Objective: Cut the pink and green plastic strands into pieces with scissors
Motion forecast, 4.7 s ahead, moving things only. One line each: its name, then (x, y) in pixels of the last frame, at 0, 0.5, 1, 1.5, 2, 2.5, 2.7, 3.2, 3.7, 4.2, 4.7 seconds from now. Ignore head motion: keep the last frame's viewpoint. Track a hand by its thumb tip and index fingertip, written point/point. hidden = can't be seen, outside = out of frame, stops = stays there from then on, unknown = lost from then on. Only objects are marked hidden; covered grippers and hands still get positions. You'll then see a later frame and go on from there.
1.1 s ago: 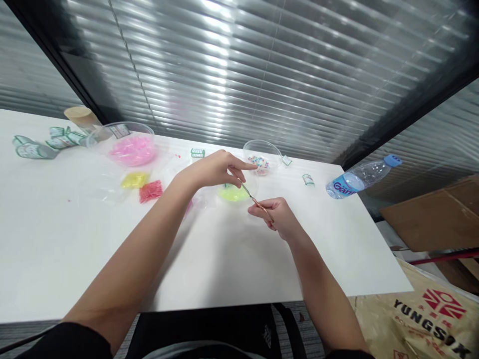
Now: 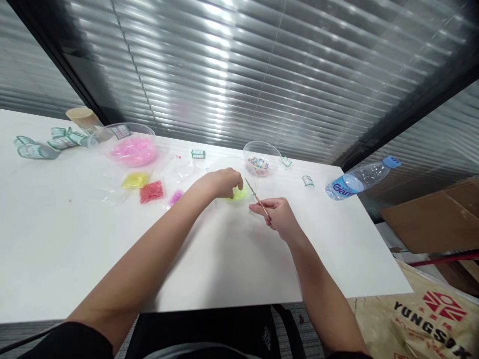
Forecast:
small rose-gold scissors: (258, 200) (259, 200) (259, 200) (260, 198) (259, 198) (258, 199) (257, 200) (255, 203) (260, 198) (269, 193) (257, 201)
left hand: (230, 195)/(240, 190) (232, 188)/(234, 191) (234, 175)/(235, 181) (249, 175)/(248, 179) (248, 176)/(247, 179) (247, 178)/(246, 180) (246, 178)/(245, 181) (242, 181)/(242, 183) (241, 178)/(242, 177) (243, 176)/(244, 174) (238, 177)/(242, 168)
right hand: (249, 205)/(254, 214) (249, 205)/(257, 215) (248, 205)/(255, 214) (249, 204)/(254, 211) (249, 206)/(254, 211) (248, 206)/(252, 212) (247, 206)/(250, 213) (244, 207)/(249, 216) (250, 201)/(258, 213) (258, 196)/(262, 206) (247, 206)/(254, 217)

